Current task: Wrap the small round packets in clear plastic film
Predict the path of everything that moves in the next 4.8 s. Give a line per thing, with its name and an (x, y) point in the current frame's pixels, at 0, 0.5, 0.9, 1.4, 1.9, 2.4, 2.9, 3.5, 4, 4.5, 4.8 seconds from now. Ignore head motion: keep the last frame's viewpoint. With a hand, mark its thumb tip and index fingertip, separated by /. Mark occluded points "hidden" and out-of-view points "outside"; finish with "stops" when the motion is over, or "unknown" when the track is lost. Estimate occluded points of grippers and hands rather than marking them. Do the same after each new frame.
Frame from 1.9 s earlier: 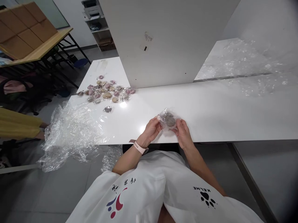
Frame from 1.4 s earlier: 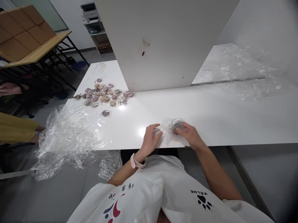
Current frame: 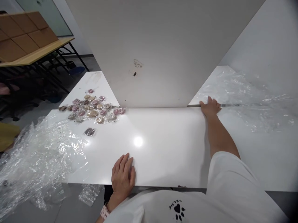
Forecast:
clear plastic film sheet: hidden (209, 134) (154, 161) (157, 151) (157, 152) (144, 158) (155, 145) (157, 151) (157, 151) (153, 156) (152, 156)
pale round packet: hidden hidden hidden hidden hidden hidden hidden (138, 167) (144, 166) (153, 167) (153, 167)
left hand: (132, 168)/(134, 159) (132, 168)/(133, 160) (139, 162)/(138, 147) (99, 137)/(99, 130) (107, 121)/(111, 114) (109, 122)/(114, 116) (141, 158)/(150, 154) (138, 178)/(140, 155) (140, 184)/(143, 157) (118, 187)/(120, 179) (120, 189)/(120, 174)
right hand: (203, 102)/(203, 102) (182, 147)/(179, 149) (157, 163)/(153, 155) (156, 183)/(153, 165) (141, 184)/(141, 165) (132, 154)/(129, 147) (156, 126)/(156, 121) (137, 171)/(138, 163) (149, 163)/(149, 160) (152, 191)/(149, 184) (159, 193)/(158, 186)

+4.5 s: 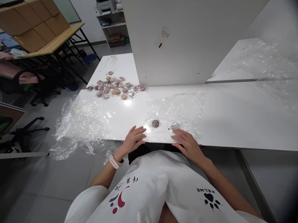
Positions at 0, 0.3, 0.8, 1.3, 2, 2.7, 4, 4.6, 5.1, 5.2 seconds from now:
clear plastic film sheet: (175, 116) (175, 116) (175, 114) (173, 114) (173, 111) (175, 116) (174, 121) (175, 123) (175, 138) (175, 137)
dark round packet: (155, 123) (155, 123) (163, 125) (163, 126) (163, 123) (163, 122) (162, 123) (164, 118) hidden hidden
left hand: (146, 140)/(146, 136) (148, 140)/(147, 131) (155, 130)/(160, 123) (147, 127)/(147, 129) (163, 127)/(165, 121) (160, 128)/(161, 122) (155, 123)/(159, 116) (162, 117)/(164, 113) (178, 132)/(176, 137) (177, 132)/(174, 138)
right hand: (174, 142)/(170, 139) (180, 144)/(179, 140) (177, 136)/(174, 128) (186, 132)/(183, 134) (176, 126)/(173, 119) (183, 128)/(183, 118) (181, 120)/(178, 116) (181, 127)/(177, 122) (172, 121)/(172, 122) (173, 120)/(174, 121)

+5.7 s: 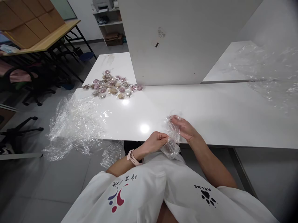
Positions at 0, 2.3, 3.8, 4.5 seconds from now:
clear plastic film sheet: hidden (261, 100) (167, 119) (169, 123)
left hand: (172, 140)/(166, 146) (153, 127)/(151, 118) (151, 108)/(154, 109) (135, 101)/(136, 96)
right hand: (172, 118)/(172, 119) (233, 106)/(234, 102) (197, 105)/(197, 102) (199, 126)/(197, 123)

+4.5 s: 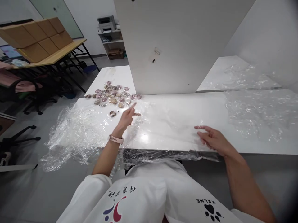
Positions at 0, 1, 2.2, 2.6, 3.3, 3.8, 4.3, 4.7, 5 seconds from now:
clear plastic film sheet: (168, 130) (167, 132) (158, 127) (165, 125) (167, 121) (165, 116) (167, 119) (167, 123) (167, 124)
brown round packet: (112, 114) (112, 114) (112, 114) (112, 114) (112, 114) (135, 120) (158, 126) (158, 131) (157, 128)
tan round packet: (121, 105) (121, 105) (121, 105) (121, 105) (121, 105) (165, 129) (165, 128) (166, 132) (167, 129)
left hand: (135, 108)/(136, 104) (157, 147)/(157, 131) (126, 108)/(124, 103) (155, 118)/(154, 113) (147, 143)/(146, 144) (156, 131)/(161, 124) (158, 125)/(156, 125) (155, 137)/(157, 131) (151, 126)/(151, 128)
right hand: (196, 132)/(194, 129) (182, 111)/(180, 111) (164, 116)/(163, 110) (164, 107)/(164, 103) (182, 144)/(177, 144) (169, 124)/(172, 125) (170, 127)/(171, 131) (173, 137)/(171, 129) (179, 131)/(177, 133)

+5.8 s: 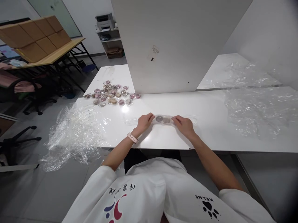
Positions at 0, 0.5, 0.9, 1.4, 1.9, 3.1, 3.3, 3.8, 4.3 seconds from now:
clear plastic film sheet: (164, 120) (163, 117) (169, 117) (177, 122) hidden hidden hidden hidden hidden
brown round packet: (159, 118) (157, 115) (167, 113) (178, 121) hidden hidden hidden hidden hidden
tan round packet: (167, 120) (164, 117) (173, 122) hidden hidden hidden hidden hidden hidden
clear plastic film sheet: hidden hidden hidden hidden hidden (176, 130) (177, 130) (175, 119) (164, 125)
left hand: (153, 116)/(153, 119) (151, 115)/(152, 110) (164, 114)/(168, 113) (168, 126)/(169, 122) (148, 134)/(149, 127) (153, 138)/(152, 138) (148, 126)/(147, 127) (85, 107)/(83, 110) (109, 135)/(109, 135)
right hand: (173, 119)/(172, 121) (173, 119)/(173, 117) (177, 119)/(172, 119) (183, 121)/(184, 121) unknown

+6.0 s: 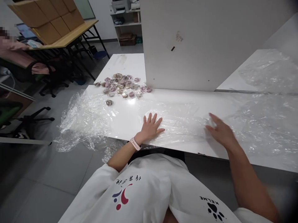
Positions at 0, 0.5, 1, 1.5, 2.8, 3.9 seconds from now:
clear plastic film sheet: (175, 124) (168, 123) (168, 123) (173, 122) (168, 118) (165, 123)
golden round packet: (125, 95) (125, 95) (125, 95) (125, 95) (166, 123) (167, 123)
pink round packet: (132, 94) (132, 94) (146, 110) (167, 134) (160, 123) (162, 123)
left hand: (164, 128)/(163, 119) (135, 97)/(134, 95) (151, 110)/(155, 108) (159, 146)/(168, 134) (163, 123)/(163, 121) (156, 124)/(160, 114)
right hand: (210, 122)/(215, 112) (177, 129)/(174, 123) (178, 128)/(175, 122) (173, 149)/(172, 133) (171, 123)/(168, 118) (175, 124)/(174, 122)

